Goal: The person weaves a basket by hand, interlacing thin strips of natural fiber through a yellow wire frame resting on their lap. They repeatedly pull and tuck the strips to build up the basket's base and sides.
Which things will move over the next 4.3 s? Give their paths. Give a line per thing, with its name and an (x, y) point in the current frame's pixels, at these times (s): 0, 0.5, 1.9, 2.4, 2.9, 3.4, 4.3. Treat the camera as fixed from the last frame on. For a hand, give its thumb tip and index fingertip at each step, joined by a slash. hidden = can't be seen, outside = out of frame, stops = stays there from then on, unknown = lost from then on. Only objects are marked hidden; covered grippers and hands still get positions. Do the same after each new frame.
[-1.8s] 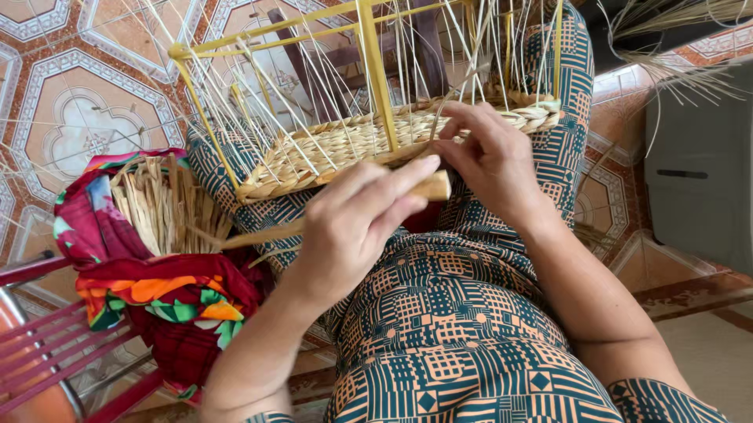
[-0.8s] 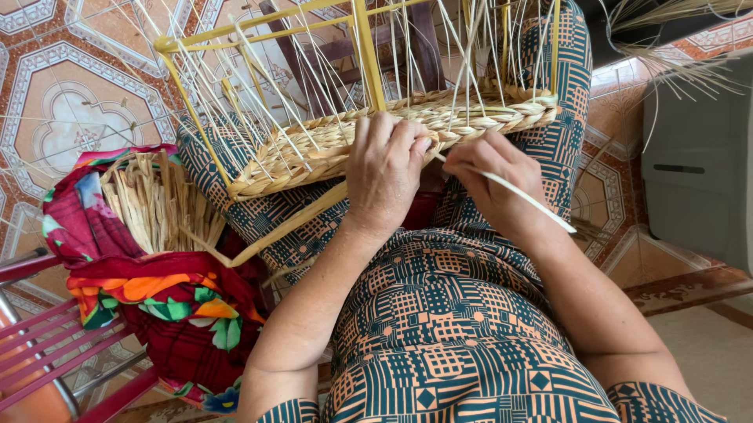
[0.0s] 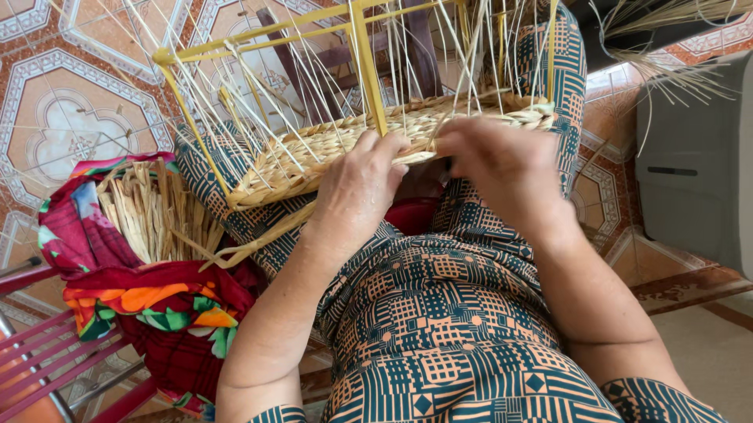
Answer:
long narrow fiber strip: (271, 233) (270, 125) (241, 199) (294, 130) (294, 132) (300, 110) (338, 160)
left hand: (401, 168)/(398, 149) (405, 137)/(407, 131) (376, 166)/(358, 143) (409, 187)/(387, 175) (375, 125)/(383, 100) (371, 128)/(369, 117) (306, 195)/(318, 190)
right hand: (450, 133)/(447, 122) (418, 136)/(420, 125) (387, 159)/(385, 141) (404, 134)/(418, 110) (394, 123)/(394, 118) (407, 138)/(394, 129) (513, 92)/(523, 96)

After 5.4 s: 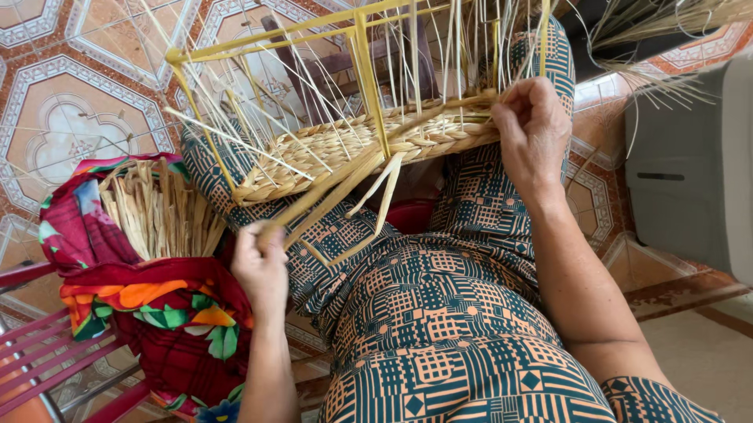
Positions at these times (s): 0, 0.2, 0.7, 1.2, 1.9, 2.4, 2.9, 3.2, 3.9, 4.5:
yellow wire-frame woven basket: (371, 103) (371, 100) (373, 100) (380, 91) stops
long narrow fiber strip: (324, 202) (305, 205) (281, 226) (216, 266) (227, 273) (237, 286) (239, 281) (222, 271) (264, 190) (229, 220)
left hand: (273, 229)/(269, 227) (214, 235)/(226, 224) (253, 254)/(273, 265) (352, 188)/(354, 166) (383, 139)/(385, 136) (361, 193)/(336, 169) (361, 190)/(360, 149) (343, 183)/(346, 159) (336, 127)/(341, 118) (321, 191)/(299, 178)
right hand: (500, 103)/(509, 104) (518, 95)/(519, 97) (486, 129)/(481, 122) (397, 171)/(382, 141) (400, 139)/(406, 133) (385, 157)/(368, 146) (386, 139)/(382, 122) (380, 162)/(373, 141) (382, 143)/(376, 132) (356, 148)/(367, 141)

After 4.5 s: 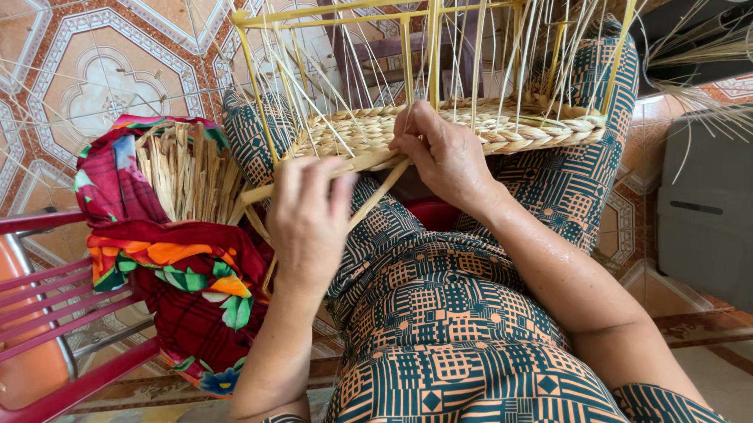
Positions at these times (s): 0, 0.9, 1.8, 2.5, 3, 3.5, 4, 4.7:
long narrow fiber strip: (261, 193) (273, 174) (267, 192) (352, 167) (315, 134) (222, 162) (231, 196) (215, 229)
left hand: (356, 176)/(336, 160) (385, 142)/(381, 128) (357, 183)/(337, 162) (336, 180)/(332, 163) (367, 145)/(375, 124) (364, 210)/(336, 162) (368, 226)/(327, 161) (332, 144)/(348, 148)
right hand: (395, 138)/(408, 131) (401, 138)/(404, 128) (388, 158)/(382, 152) (374, 160)/(369, 143) (383, 141)/(380, 129) (365, 150)/(359, 146) (368, 141)/(373, 127) (363, 143)/(361, 137)

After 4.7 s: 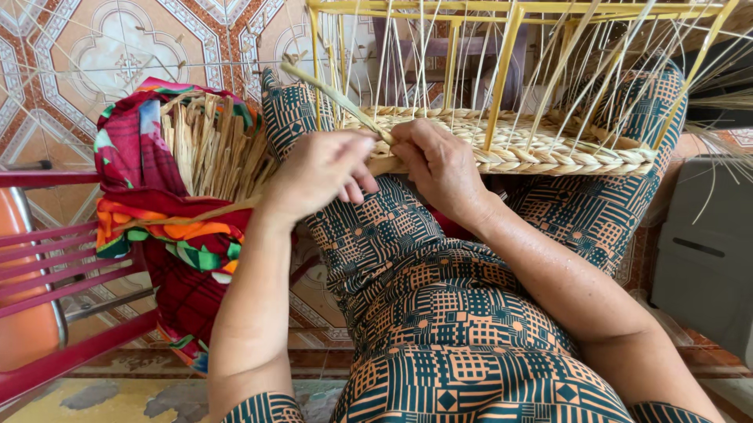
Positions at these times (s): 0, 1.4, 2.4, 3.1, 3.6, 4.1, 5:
long narrow fiber strip: (229, 209) (301, 193) (301, 193) (301, 193) (184, 216) (237, 207) (229, 190)
wide flat fiber strip: hidden hidden (411, 184) (242, 217) (248, 204) (246, 177) (210, 178)
left hand: (373, 140)/(384, 145) (190, 140)/(171, 138) (382, 206)/(375, 180) (374, 191)/(372, 172) (386, 166)/(385, 150) (392, 151)/(384, 145) (366, 162)/(362, 149)
right hand: (401, 143)/(400, 136) (474, 154)/(464, 148) (449, 203)/(471, 154) (421, 155)/(419, 143) (424, 177)/(428, 172) (405, 168)/(408, 158) (384, 161)/(387, 141)

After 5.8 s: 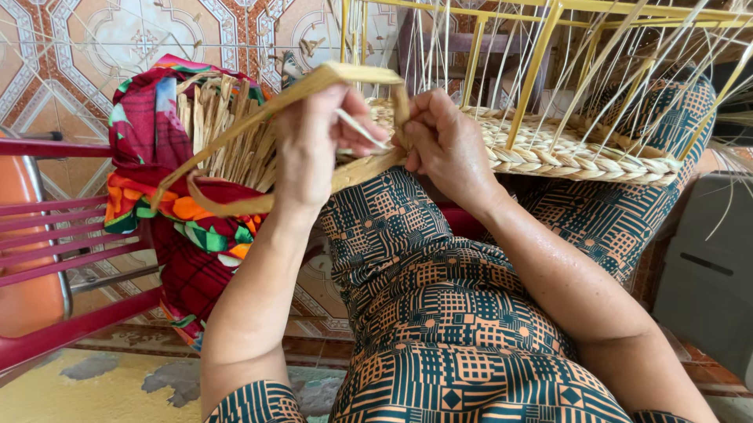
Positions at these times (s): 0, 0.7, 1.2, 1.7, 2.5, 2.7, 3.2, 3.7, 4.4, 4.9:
long narrow fiber strip: (282, 100) (245, 181) (303, 167) (356, 155) (343, 154) (230, 190) (320, 158) (305, 52) (334, 50) (348, 52)
wide flat fiber strip: (253, 206) (230, 222) (211, 93) (321, 53) (343, 176) (355, 164) (184, 166) (227, 167) (326, 187) (321, 197)
left hand: (339, 92)/(368, 112) (367, 181)/(348, 134) (348, 143)/(336, 131) (354, 104)/(360, 108) (330, 164)/(316, 156) (357, 192)/(349, 133) (307, 163)/(297, 145) (353, 161)/(333, 127) (331, 120)/(335, 118) (331, 111)/(349, 112)
right hand: (409, 126)/(409, 120) (389, 135)/(395, 123) (365, 148)/(369, 130) (392, 133)/(397, 122) (370, 133)/(376, 127) (371, 125)/(376, 115) (343, 154)/(340, 140) (370, 122)/(373, 109) (363, 121)/(371, 108) (350, 124)/(354, 124)

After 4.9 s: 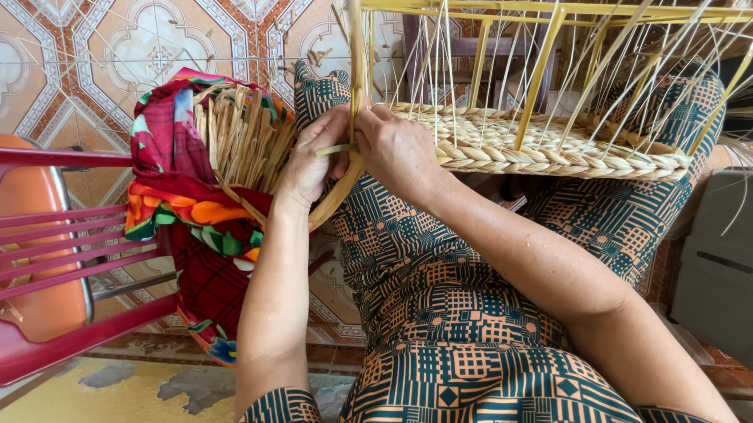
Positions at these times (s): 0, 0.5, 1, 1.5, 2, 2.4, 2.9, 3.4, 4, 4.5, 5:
yellow wire-frame woven basket: (527, 92) (526, 92) (528, 93) (525, 88) (525, 93) (518, 95) (603, 63) (541, 114) (516, 125) (510, 122) (504, 122)
long narrow fiber strip: (356, 59) (351, 64) (251, 161) (248, 147) (189, 172) (190, 171) (368, 160) (401, 264) (489, 253) (547, 245) (610, 245)
wide flat fiber strip: (333, 200) (339, 207) (339, 207) (350, 172) (355, 150) (309, 157) (389, 131) (583, 287) (544, 265) (631, 256) (591, 202)
left hand: (341, 116)/(358, 117) (333, 120)/(338, 119) (148, 155)/(184, 140) (369, 184)/(337, 129) (340, 152)/(338, 142) (337, 143)/(337, 137) (307, 59)/(311, 49) (364, 122)/(364, 61) (398, 181)/(360, 132) (637, 316)/(644, 298) (654, 300)/(649, 275)
right hand: (360, 129)/(364, 129) (407, 127)/(390, 122) (463, 143)/(456, 131) (371, 132)/(368, 115) (369, 137)/(369, 128) (329, 127)/(342, 119) (442, 106)/(463, 100) (726, 212)/(744, 200) (617, 224)/(640, 198) (615, 210)/(631, 196) (622, 202)/(634, 187)

